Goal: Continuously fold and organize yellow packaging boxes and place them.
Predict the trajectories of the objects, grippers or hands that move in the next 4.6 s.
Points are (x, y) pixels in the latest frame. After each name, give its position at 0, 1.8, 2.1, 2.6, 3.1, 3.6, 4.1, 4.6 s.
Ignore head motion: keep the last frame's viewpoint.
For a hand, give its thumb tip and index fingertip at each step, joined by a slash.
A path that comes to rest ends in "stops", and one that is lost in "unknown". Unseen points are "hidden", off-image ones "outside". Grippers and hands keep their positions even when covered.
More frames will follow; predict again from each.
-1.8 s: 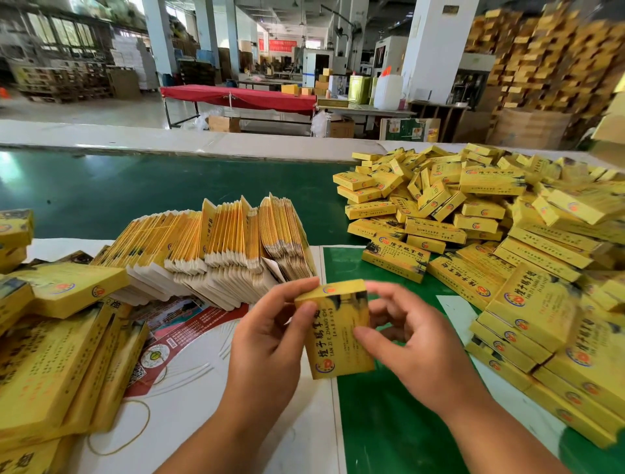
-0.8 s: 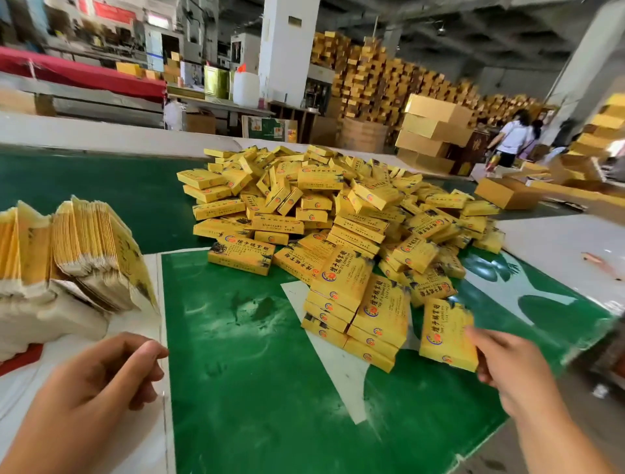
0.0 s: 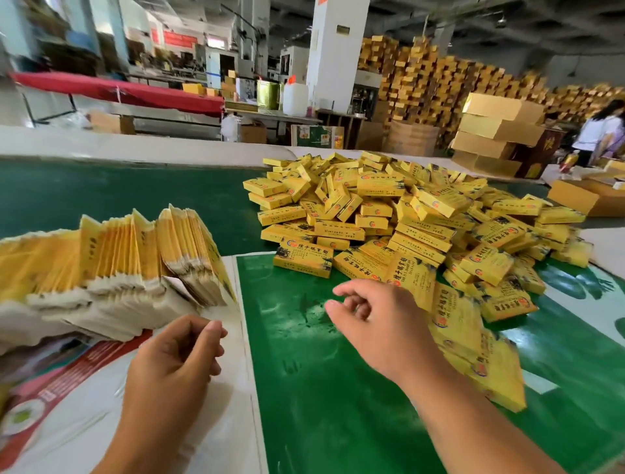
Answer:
yellow packaging box: (215, 258) (220, 385) (210, 388) (226, 396) (222, 370) (212, 360) (227, 369) (250, 359)
left hand: (218, 326)/(230, 339) (223, 306)/(265, 305) (218, 317)/(269, 311) (226, 354)/(211, 373) (231, 343)/(255, 333) (244, 337)/(218, 322) (183, 308)/(218, 322) (199, 319)/(214, 333)
right hand: (328, 302)/(330, 290) (273, 314)/(240, 304) (226, 363)/(224, 331) (242, 336)/(246, 350) (235, 333)/(244, 314) (227, 350)/(230, 369) (232, 328)/(241, 361) (250, 315)/(268, 355)

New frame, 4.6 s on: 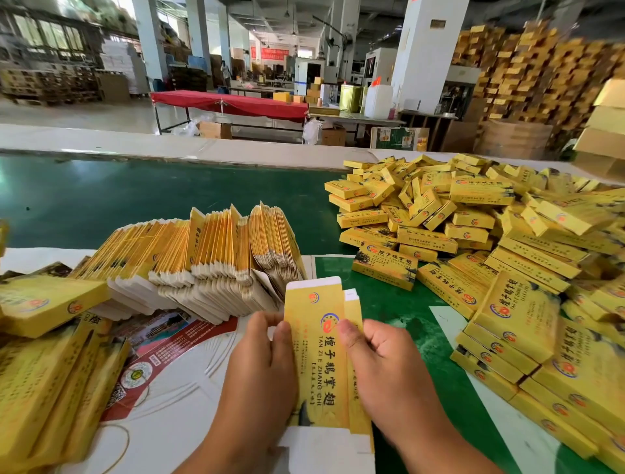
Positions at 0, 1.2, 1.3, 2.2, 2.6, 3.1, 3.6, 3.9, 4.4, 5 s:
yellow packaging box: (325, 364) (307, 369) (308, 371) (345, 392) (345, 412) (326, 394) (322, 407) (311, 411) (317, 348) (322, 347)
left hand: (283, 315)/(296, 332) (320, 388)/(345, 348) (313, 382)/(345, 346) (326, 354)/(320, 320) (327, 347)/(315, 358) (310, 338)/(315, 305) (312, 325)/(314, 336) (310, 340)/(314, 324) (349, 381)/(317, 322) (350, 380)/(313, 302)
right hand: (335, 321)/(349, 367) (339, 339)/(338, 299) (341, 343)/(341, 305) (353, 318)/(356, 345) (340, 326)/(355, 359) (343, 340)/(337, 312) (338, 341)/(328, 327) (332, 336)/(328, 342) (329, 322)/(339, 338) (340, 320)/(338, 330)

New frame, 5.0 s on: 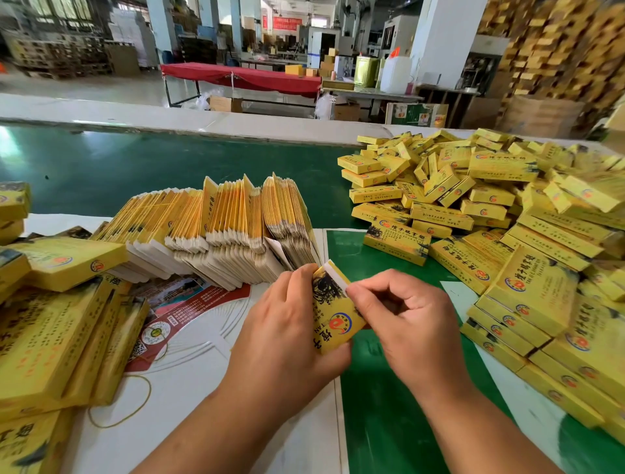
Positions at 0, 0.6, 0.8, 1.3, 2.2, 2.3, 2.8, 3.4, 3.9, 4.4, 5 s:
yellow packaging box: (332, 311) (330, 314) (340, 309) (370, 305) (330, 316) (328, 315) (330, 320) (330, 321) (328, 324) (324, 304) (333, 307)
left hand: (359, 342)/(324, 269) (354, 339)/(328, 269) (377, 354)/(334, 255) (340, 308)/(348, 283) (326, 304)/(323, 284) (325, 303)/(320, 291) (321, 292)/(321, 295) (315, 289)/(319, 274) (318, 292)/(317, 282) (367, 332)/(322, 268) (364, 335)/(328, 267)
right hand: (351, 285)/(349, 295) (336, 297)/(328, 266) (353, 284)/(346, 261) (365, 299)/(349, 311) (343, 298)/(367, 259) (342, 300)/(361, 258) (351, 291)/(350, 303) (349, 297)/(349, 266) (348, 294)/(350, 283) (343, 289)/(351, 296) (343, 283)/(340, 286)

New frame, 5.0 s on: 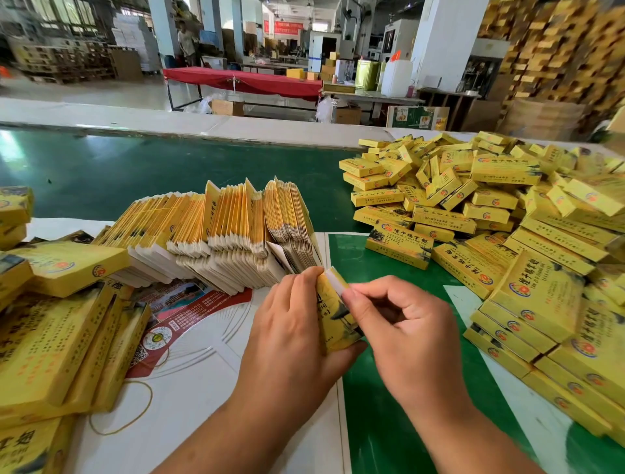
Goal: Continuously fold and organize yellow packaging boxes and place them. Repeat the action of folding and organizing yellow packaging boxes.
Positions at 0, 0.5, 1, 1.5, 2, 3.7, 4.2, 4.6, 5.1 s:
yellow packaging box: (337, 313) (313, 307) (334, 323) (527, 337) outside hidden hidden hidden hidden
yellow packaging box: hidden hidden hidden (317, 225) (317, 225) (343, 228) (334, 305) (322, 399) (330, 366)
left hand: (368, 341)/(331, 272) (344, 323)/(306, 249) (311, 288)/(328, 265) (326, 295)/(336, 288) (319, 313)/(345, 341) (280, 271)/(287, 293) unknown
right hand: (347, 289)/(344, 292) (328, 308)/(317, 272) (345, 306)/(338, 270) (585, 300)/(580, 265) outside (381, 241)/(384, 265) unknown

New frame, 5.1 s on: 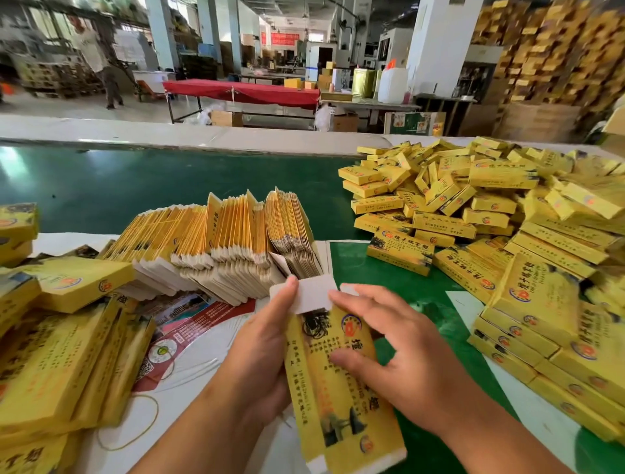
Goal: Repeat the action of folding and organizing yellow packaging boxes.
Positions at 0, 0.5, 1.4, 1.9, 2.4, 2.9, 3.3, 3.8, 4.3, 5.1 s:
yellow packaging box: (337, 376) (351, 361) (340, 378) (333, 337) (332, 337) (323, 341) (343, 339) (339, 347) (346, 358) (369, 384)
left hand: (305, 281)/(350, 296) (341, 306)/(388, 309) (357, 362)/(385, 353) (384, 371)/(349, 310) (341, 312)/(320, 306) (279, 281)/(312, 296) (367, 325)/(358, 300) (350, 380)/(365, 338) (344, 372)/(369, 326) (348, 330)/(341, 339)
right hand: (336, 357)/(331, 286) (368, 296)/(365, 265) (363, 316)/(354, 338) (341, 332)/(325, 325) (356, 314)/(339, 329) (348, 310)/(367, 349) (342, 320)/(343, 333) (376, 307)/(375, 269) (377, 307)/(375, 326) (367, 304)/(378, 332)

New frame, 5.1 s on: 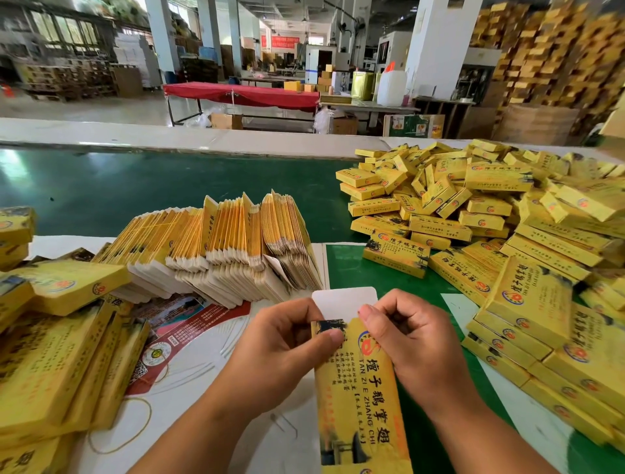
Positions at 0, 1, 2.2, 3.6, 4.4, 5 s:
yellow packaging box: (358, 386) (336, 384) (340, 334) (350, 320) (332, 331) (329, 335)
left hand: (339, 332)/(332, 342) (324, 299)/(321, 321) (364, 376)/(335, 307) (348, 335)/(349, 319) (331, 323)/(323, 302) (326, 310)/(325, 308)
right hand: (359, 306)/(370, 334) (351, 327)/(349, 314) (359, 305)/(357, 319) (365, 315)/(344, 327) (351, 314)/(353, 291) (352, 312)/(349, 317)

